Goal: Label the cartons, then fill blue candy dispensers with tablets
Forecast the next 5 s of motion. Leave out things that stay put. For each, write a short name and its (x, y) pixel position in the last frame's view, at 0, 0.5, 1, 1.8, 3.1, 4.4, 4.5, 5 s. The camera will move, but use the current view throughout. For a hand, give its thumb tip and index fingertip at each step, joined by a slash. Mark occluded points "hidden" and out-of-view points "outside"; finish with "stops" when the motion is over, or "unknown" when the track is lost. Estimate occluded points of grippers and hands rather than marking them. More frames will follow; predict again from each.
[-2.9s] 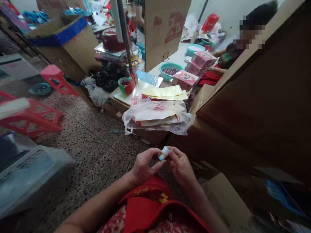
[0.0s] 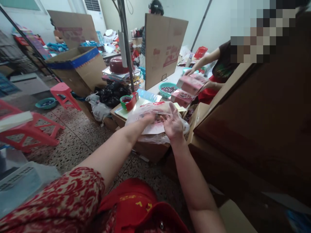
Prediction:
roll of light blue labels: hidden (155, 134) (163, 174) (167, 186) (160, 187) (153, 193) stops
yellow rubber band: hidden hidden (162, 176) (167, 187) (160, 189) (153, 195) (154, 195) (154, 193)
right hand: (176, 107)/(169, 101) (169, 130)/(164, 125) (167, 174)/(164, 168) (170, 184)/(165, 172) (161, 193)/(159, 177) (151, 194)/(147, 184) stops

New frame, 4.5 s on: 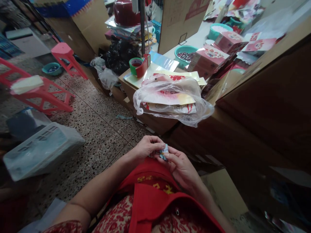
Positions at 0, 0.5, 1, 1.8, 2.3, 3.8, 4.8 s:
roll of light blue labels: (165, 152) (165, 151) (166, 149) (205, 173) (233, 217) (269, 205) outside
left hand: (167, 145)/(163, 148) (167, 146)/(164, 148) (168, 144)/(165, 145) (251, 139)/(259, 125) unknown
right hand: (163, 153)/(159, 144) (163, 152)/(159, 144) (163, 151)/(161, 142) (210, 174)/(201, 164) (243, 219)/(229, 203) (277, 202)/(270, 197) outside/(250, 228)

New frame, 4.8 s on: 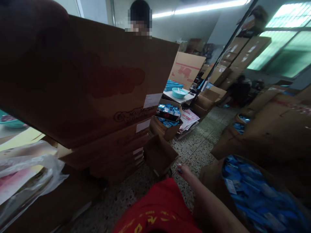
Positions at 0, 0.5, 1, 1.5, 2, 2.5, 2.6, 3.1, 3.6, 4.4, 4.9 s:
roll of light blue labels: (179, 168) (168, 164) (145, 155) (140, 173) (108, 200) outside (92, 227) (82, 227) (85, 210) (79, 215) (81, 214)
yellow rubber band: hidden hidden hidden hidden hidden (76, 218) (74, 217) (75, 227) (79, 217) (72, 210) hidden

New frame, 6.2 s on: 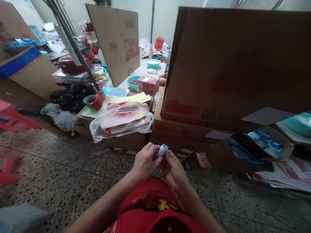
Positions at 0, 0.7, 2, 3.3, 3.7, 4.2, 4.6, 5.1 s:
roll of light blue labels: (162, 151) (165, 155) (172, 164) (167, 157) (166, 158) (164, 160) (165, 158) (167, 160)
left hand: (160, 156)/(162, 150) (168, 158)/(166, 153) (170, 166)/(170, 161) (162, 155)/(162, 151) (161, 153)/(159, 151) (159, 152)/(158, 150) (163, 163)/(162, 148) (162, 155)/(162, 151)
right hand: (165, 152)/(163, 150) (169, 155)/(166, 152) (173, 170)/(171, 153) (165, 161)/(166, 155) (166, 159)/(166, 155) (166, 155)/(163, 154) (162, 159)/(164, 156) (165, 159)/(167, 157)

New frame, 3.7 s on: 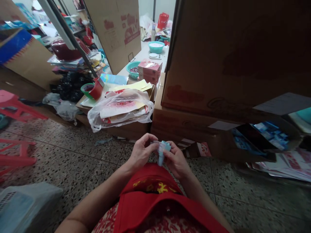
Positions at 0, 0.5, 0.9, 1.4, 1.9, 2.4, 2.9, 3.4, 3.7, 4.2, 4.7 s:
roll of light blue labels: (164, 148) (162, 150) (164, 148) (166, 150) (174, 158) (174, 155) (164, 157) (136, 149) (134, 145) (132, 134) (118, 136)
left hand: (159, 144)/(157, 142) (157, 143)/(157, 141) (162, 153)/(161, 139) (160, 146)/(161, 142) (157, 154)/(160, 144) (164, 158)/(165, 147) (161, 159)/(160, 150) (131, 147)/(135, 141) (129, 140)/(132, 137) (128, 128)/(132, 129) (119, 133)/(119, 134)
right hand: (164, 150)/(165, 145) (165, 146)/(162, 144) (161, 149)/(163, 147) (164, 149)/(166, 148) (168, 156)/(171, 158) (171, 153)/(174, 149) (165, 148)/(167, 146) (139, 142)/(143, 143) (131, 145)/(138, 147) (131, 131)/(133, 135) (116, 134)/(116, 135)

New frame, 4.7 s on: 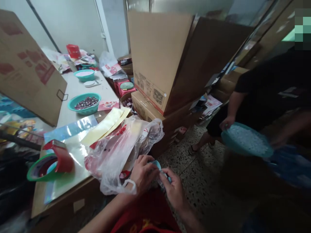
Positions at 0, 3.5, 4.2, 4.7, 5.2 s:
roll of light blue labels: (160, 172) (213, 111) (203, 124) (200, 122) (210, 130)
left hand: (158, 168)/(158, 169) (189, 128)/(192, 119) (203, 124)/(201, 124) (200, 125)/(199, 124) (195, 123)/(194, 124)
right hand: (159, 172)/(156, 174) (217, 106)/(217, 109) (205, 123)/(203, 126) (206, 123)/(203, 125) (207, 125)/(194, 121)

